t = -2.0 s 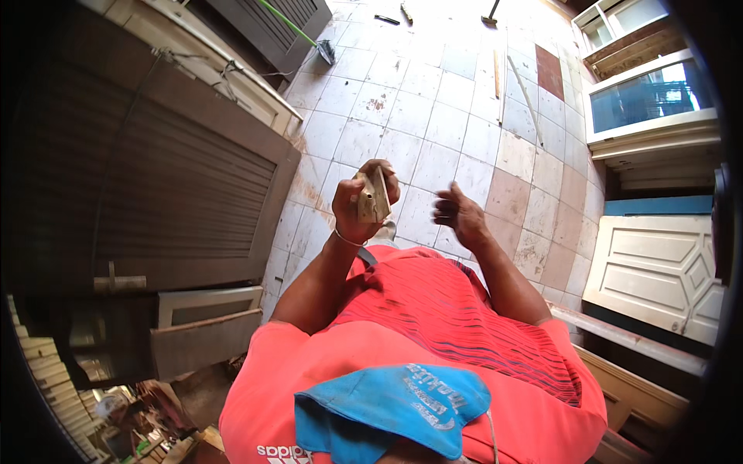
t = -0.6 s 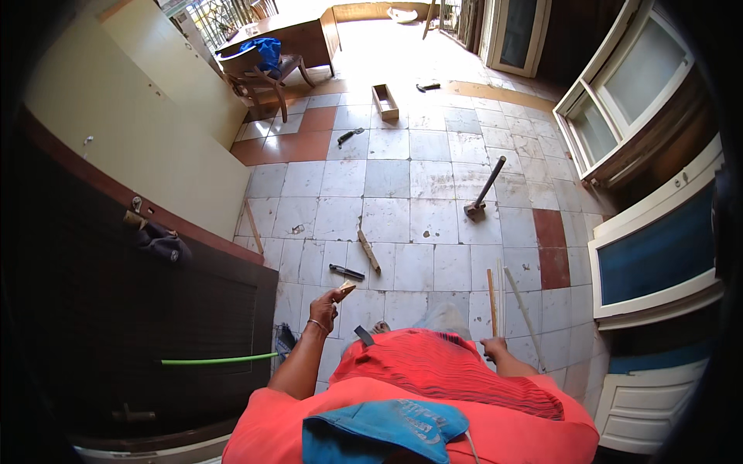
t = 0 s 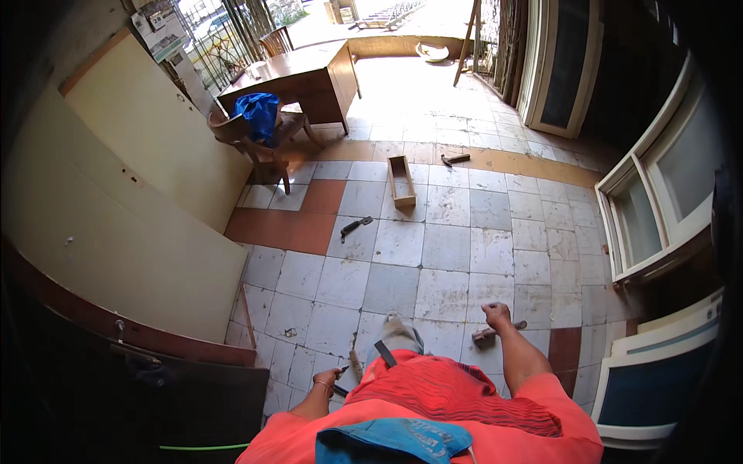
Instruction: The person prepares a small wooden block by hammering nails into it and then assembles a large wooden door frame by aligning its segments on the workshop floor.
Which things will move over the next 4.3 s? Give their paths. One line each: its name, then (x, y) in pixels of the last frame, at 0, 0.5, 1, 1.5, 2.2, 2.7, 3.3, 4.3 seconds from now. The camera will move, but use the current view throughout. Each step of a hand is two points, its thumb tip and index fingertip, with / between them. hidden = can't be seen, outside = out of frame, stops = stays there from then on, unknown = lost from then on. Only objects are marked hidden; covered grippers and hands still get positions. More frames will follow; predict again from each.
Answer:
painted metal hinge: (342, 370) (376, 273) (416, 244) (471, 221) (445, 225) (431, 309) (428, 463) outside
claw hammer: (455, 159) (455, 159) (455, 159) (459, 157) (466, 173) (427, 220) outside hidden
left hand: (339, 369)/(334, 376) (372, 275)/(369, 287) (412, 243)/(416, 248) (470, 219)/(470, 225) (449, 226)/(448, 227) (441, 300)/(428, 310) (433, 456)/outside outside
right hand: (480, 309)/(485, 310) (479, 224)/(486, 227) (478, 179)/(483, 181) (466, 156)/(464, 152) (467, 178)/(469, 176) (433, 230)/(432, 225) (417, 461)/outside outside

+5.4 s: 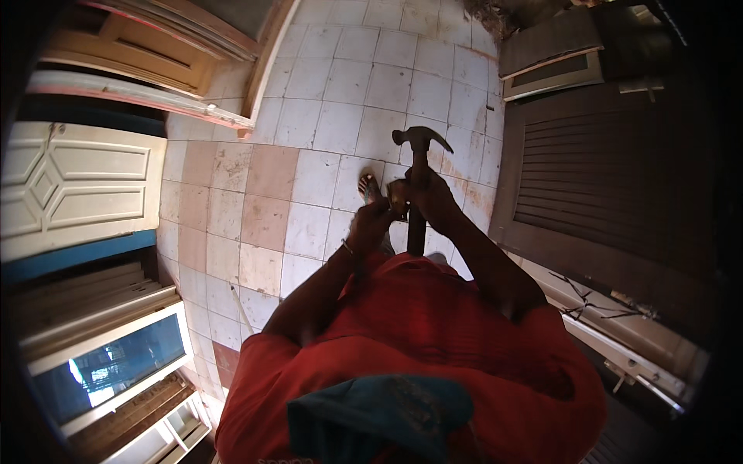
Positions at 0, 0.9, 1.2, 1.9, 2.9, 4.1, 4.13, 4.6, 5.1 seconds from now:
painted metal hinge: (398, 197) (390, 107) (388, 102) (391, 106) (397, 102) stops
claw hammer: (419, 176) (426, 118) (416, 113) (405, 109) (414, 113) (414, 104) (413, 103) (407, 105) (415, 103)
left hand: (401, 212)/(400, 206) (392, 111)/(391, 113) (385, 111)/(374, 107) (391, 115)/(391, 102) (394, 104)/(391, 104) (395, 104)/(385, 100) (395, 105)/(385, 101) (396, 106)/(384, 101) (401, 105)/(386, 99)
right hand: (398, 185)/(406, 176) (427, 125)/(431, 121) (417, 121)/(419, 119) (408, 113)/(413, 114) (415, 121)/(418, 122) (414, 109)/(420, 115) (414, 108)/(421, 115) (408, 108)/(414, 117) (416, 108)/(424, 113)

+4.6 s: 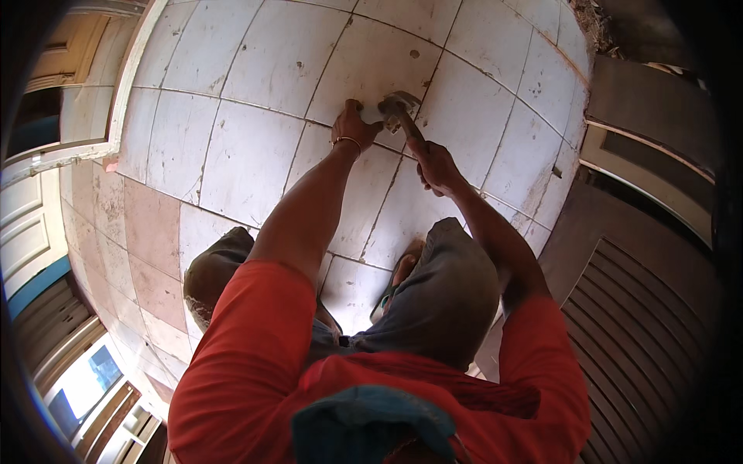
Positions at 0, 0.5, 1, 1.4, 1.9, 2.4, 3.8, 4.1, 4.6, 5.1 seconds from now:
painted metal hinge: (392, 122) (402, 118) (397, 119) (397, 117) (397, 117) (415, 132) hidden hidden hidden hidden
claw hammer: (411, 131) (430, 131) (426, 127) (425, 130) (429, 130) (508, 229) hidden hidden hidden hidden
left hand: (384, 122)/(359, 104) (397, 124)/(364, 101) (395, 127)/(361, 104) (389, 138)/(363, 103) (380, 126)/(368, 105) (412, 143)/(401, 136) (90, 37)/(114, 4) unknown
right hand: (410, 143)/(419, 162) (430, 148)/(441, 156) (429, 143)/(431, 163) (428, 147)/(433, 164) (432, 138)/(427, 162) (486, 242)/(488, 257) (696, 114)/(689, 122) unknown

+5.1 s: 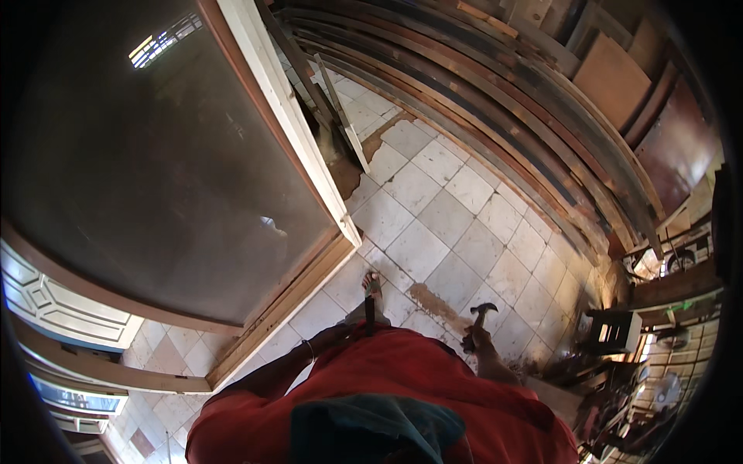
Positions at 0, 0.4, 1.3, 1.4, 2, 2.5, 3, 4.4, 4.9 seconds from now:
claw hammer: (478, 322) (499, 251) hidden hidden hidden hidden hidden hidden hidden
white panelled cabinet door: (342, 114) (342, 114) (342, 114) (342, 114) (333, 121) (348, 101) (358, 109) (320, 121) (320, 127)
blue screwdriver: hidden hidden (413, 7) (413, 7) (413, 7) (413, 7) hidden (412, 10) (401, 70)
left hand: (348, 328)/(353, 334) (373, 237)/(374, 234) (363, 172)/(346, 180) (364, 163)/(342, 169) (352, 152)/(339, 156) (366, 103)/(355, 105) (360, 49)/(345, 48) (308, 79)/(298, 80) (348, 93)/(342, 94)
right hand: (470, 325)/(465, 331) (492, 252)/(487, 258) (497, 63)/(501, 59) (493, 56)/(498, 54) (480, 63)/(487, 62) (449, 69)/(456, 69) (433, 56)/(432, 57) (412, 8)/(416, 9) (404, 61)/(401, 66)

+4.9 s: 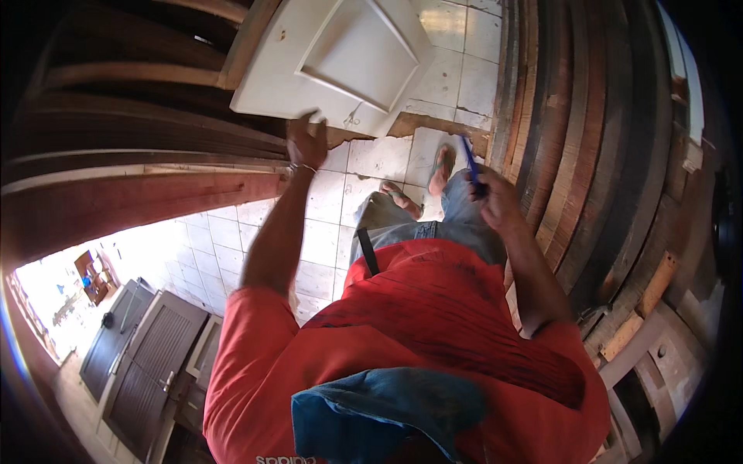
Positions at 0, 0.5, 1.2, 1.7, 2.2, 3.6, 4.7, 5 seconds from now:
white panelled cabinet door: (354, 56) (354, 56) (354, 56) (362, 59) (358, 57) (368, 53) (323, 61) (324, 64)
blue screwdriver: (471, 165) (370, 139) (364, 135) (363, 133) (361, 131) (365, 126) (364, 134) (359, 132)
left hand: (324, 123)/(317, 113) (355, 138)/(362, 136) (350, 128)/(352, 126) (345, 127)/(347, 126) (332, 127)/(332, 120) (336, 124)/(336, 118) (349, 128)/(352, 123) (347, 128)/(353, 124)
right hand: (483, 173)/(472, 169) (376, 143)/(378, 136) (372, 141)/(371, 135) (369, 135)/(367, 136) (364, 133)/(360, 130) (363, 128)/(360, 127) (370, 140)/(368, 133) (365, 139)/(364, 131)

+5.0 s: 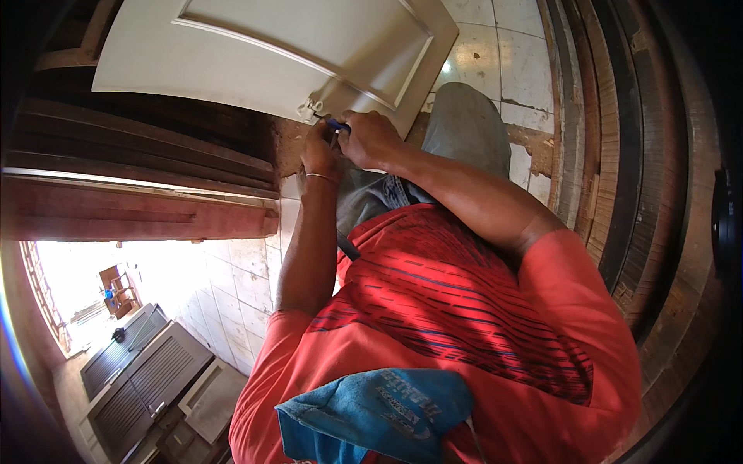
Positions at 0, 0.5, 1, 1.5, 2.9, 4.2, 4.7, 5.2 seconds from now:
white panelled cabinet door: (302, 46) (312, 47) (304, 51) (321, 53) (319, 47) (322, 20) (328, 20) (313, 24)
blue screwdriver: (334, 124) (335, 119) (338, 123) (332, 120) (374, 68) (320, 54) (354, 63) (344, 74)
left hand: (321, 121)/(333, 116) (253, 105)/(274, 94) (253, 108)/(269, 98) (261, 109)/(276, 105) (335, 110)/(299, 114) (338, 97)/(315, 118) (339, 91)/(315, 112) (331, 103)/(313, 121)
right hand: (343, 133)/(344, 122) (343, 117)/(339, 120) (343, 115)/(340, 126) (339, 128)/(348, 124) (379, 56)/(388, 49) (310, 37)/(321, 19) (354, 49)/(361, 49) (342, 59)/(359, 50)

